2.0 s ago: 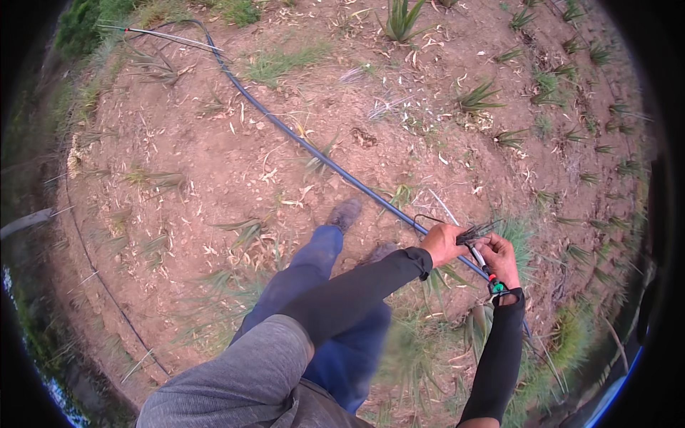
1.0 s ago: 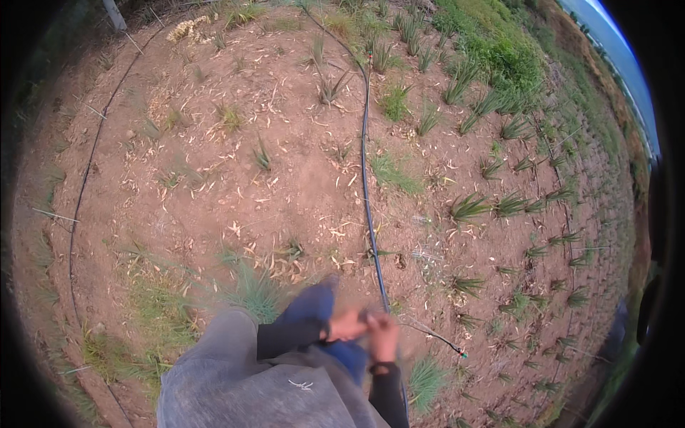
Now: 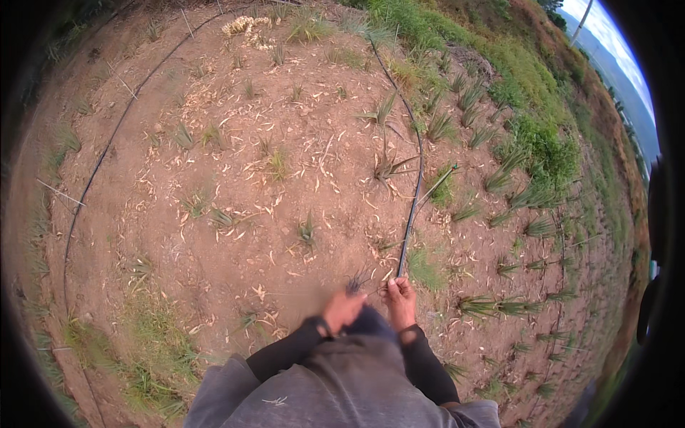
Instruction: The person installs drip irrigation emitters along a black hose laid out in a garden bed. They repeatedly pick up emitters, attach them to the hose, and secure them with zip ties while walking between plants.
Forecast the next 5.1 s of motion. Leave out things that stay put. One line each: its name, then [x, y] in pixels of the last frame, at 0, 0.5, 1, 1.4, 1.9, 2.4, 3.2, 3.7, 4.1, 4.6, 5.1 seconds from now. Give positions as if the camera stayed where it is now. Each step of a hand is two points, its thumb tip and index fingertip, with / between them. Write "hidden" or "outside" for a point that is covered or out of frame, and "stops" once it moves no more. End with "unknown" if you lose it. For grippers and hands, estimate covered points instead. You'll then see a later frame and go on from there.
bundle of black ties: [352, 289] [339, 202] [371, 124] [386, 105] [436, 132] [451, 173] [448, 171] [446, 170] [447, 167] [449, 169] [451, 170]
single black tie: [387, 277] [368, 207] [380, 142] [423, 163] hidden hidden [441, 172] [442, 172] [443, 171] [447, 173] [452, 174]
left hand: [365, 295]/[365, 305] [351, 204]/[350, 216] [380, 126]/[374, 133] [393, 110]/[389, 116] [437, 136]/[435, 138] [451, 168]/[451, 171] [445, 173]/[443, 172] [445, 174]/[444, 174] [445, 170]/[445, 171] [452, 169]/[451, 169] [450, 174]/[449, 174]
right hand: [391, 282]/[389, 283] [386, 206]/[387, 208] [385, 146]/[383, 147] [427, 163]/[427, 165] [440, 185]/[444, 187] [438, 177]/[441, 179] [445, 173]/[446, 177] [444, 170]/[447, 174] [444, 173]/[447, 173] [450, 179]/[454, 178] [455, 175]/[457, 176]

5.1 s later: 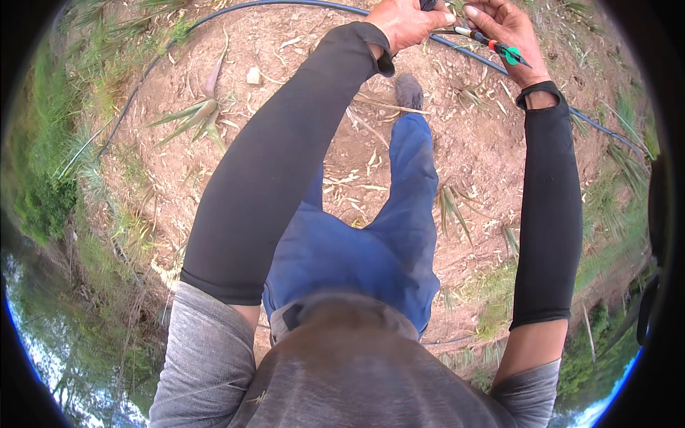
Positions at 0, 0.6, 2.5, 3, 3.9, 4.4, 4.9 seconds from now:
bundle of black ties: [427, 5] [416, 16] [404, 18] [381, 37] [409, 53] [406, 57] [444, 38]
single black tie: [458, 17] [463, 27] [454, 30] [443, 36] [449, 42] [452, 45] [467, 40]
left hand: [451, 20]/[447, 21] [453, 29]/[444, 29] [439, 24]/[437, 26] [414, 36]/[414, 36] [439, 62]/[440, 56] [433, 60]/[434, 50] [458, 53]/[458, 21]
right hand: [470, 10]/[466, 0] [484, 26]/[476, 24] [476, 37]/[472, 31] [477, 38]/[476, 28] [478, 42]/[463, 35] [470, 44]/[463, 37] [473, 37]/[468, 29]

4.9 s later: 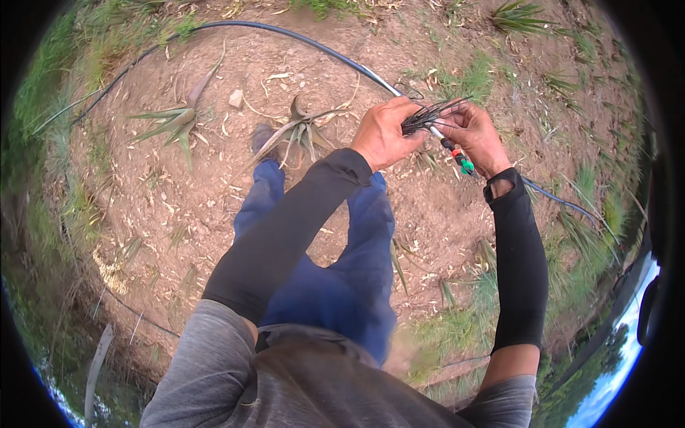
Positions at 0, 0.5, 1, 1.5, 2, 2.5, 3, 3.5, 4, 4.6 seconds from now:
bundle of black ties: [414, 123] [428, 128] [431, 117] [342, 179] [160, 273] [106, 305] [97, 299] [69, 280] [53, 250] [30, 199]
single black tie: hidden hidden hidden hidden hidden [89, 310] [63, 271] [60, 264] [44, 233] [31, 201]
left hand: [422, 137]/[431, 111] [422, 139]/[431, 119] [430, 124]/[430, 114] [361, 192]/[365, 201] [200, 282]/[202, 258] [102, 310]/[103, 300] [94, 298]/[93, 291] [66, 277]/[69, 278] [51, 248]/[54, 248] [30, 200]/[32, 200]
right hand: [440, 124]/[439, 115] [440, 139]/[442, 129] [424, 136]/[417, 125] [391, 232]/[383, 217] [165, 307]/[173, 298] [81, 309]/[84, 306] [60, 271]/[60, 267] [57, 263]/[59, 262] [49, 239]/[51, 237] [31, 204]/[32, 201]

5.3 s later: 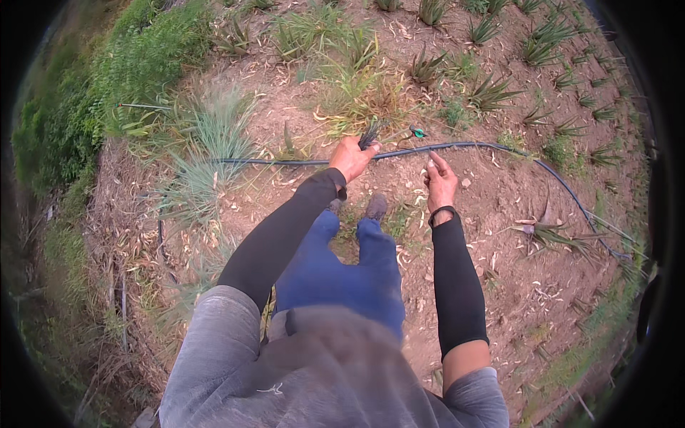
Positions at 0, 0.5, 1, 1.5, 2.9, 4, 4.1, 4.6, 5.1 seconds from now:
bundle of black ties: [366, 140] [403, 125] [392, 120] [390, 128] [403, 119] [411, 116] [411, 116] [392, 122] [399, 116]
single black tie: hidden hidden [405, 146] [398, 148] hidden [418, 129] stops
left hand: [377, 146]/[370, 148] [398, 130]/[396, 124] [395, 139]/[393, 139] [401, 144]/[401, 145] [406, 134]/[399, 136] [414, 127]/[410, 122] [415, 129]/[411, 124] [409, 126]/[408, 128] [415, 124]/[413, 125]
right hand: [428, 165]/[431, 153] [414, 144]/[413, 139] [410, 152]/[412, 150] [399, 153]/[402, 150] [422, 141]/[427, 138] [422, 130]/[425, 125] [422, 129]/[424, 125] [425, 127]/[425, 125] [418, 123]/[417, 116]

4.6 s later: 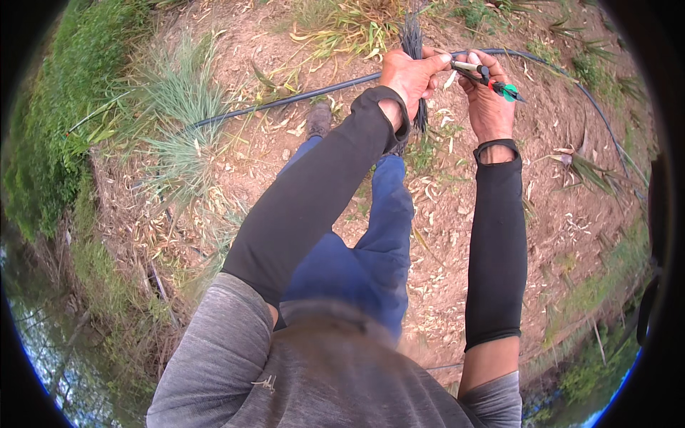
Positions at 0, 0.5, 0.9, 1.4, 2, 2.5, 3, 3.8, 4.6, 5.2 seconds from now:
bundle of black ties: [413, 50] [423, 38] [432, 36] [433, 39] [428, 37] [421, 37] [410, 55] [417, 65] [424, 81] [442, 73]
single black tie: [455, 60] [457, 59] [460, 60] [463, 62] [459, 59] [444, 61] [448, 67] [447, 71] [447, 79] hidden
left hand: [445, 59]/[444, 61] [455, 54]/[451, 55] [463, 54]/[450, 57] [463, 59]/[455, 59] [455, 55]/[449, 55] [449, 52]/[443, 55] [440, 66]/[437, 65] [439, 74]/[442, 72] [442, 90]/[442, 74] [435, 82]/[442, 64]
right hand: [473, 59]/[470, 54] [462, 53]/[454, 37] [462, 55]/[457, 52] [468, 58]/[466, 56] [471, 62]/[470, 62] [461, 64]/[456, 63] [462, 65]/[471, 70] [469, 81]/[452, 65] [455, 78]/[458, 81] [452, 94]/[452, 79]

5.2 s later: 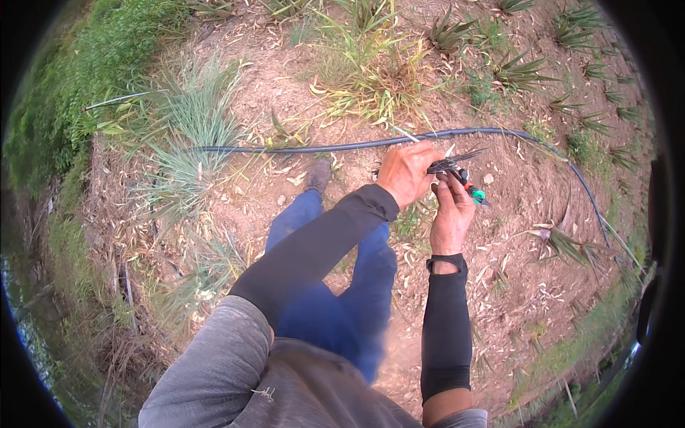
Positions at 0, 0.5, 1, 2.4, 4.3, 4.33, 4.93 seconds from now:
bundle of black ties: [439, 166] [401, 160] [298, 298] [96, 281] [96, 107] [97, 107] [101, 109]
single black tie: hidden hidden hidden [90, 267] hidden hidden [103, 100]
left hand: [431, 172]/[440, 158] [412, 171]/[402, 152] [307, 309]/[306, 305] [93, 281]/[98, 282] [96, 111]/[98, 110] [97, 111]/[99, 110] [100, 103]/[102, 101]
right hand: [443, 183]/[446, 170] [439, 216]/[438, 196] [291, 321]/[295, 314] [82, 257]/[84, 255] [99, 97]/[97, 100] [100, 96]/[98, 99] [104, 97]/[105, 94]

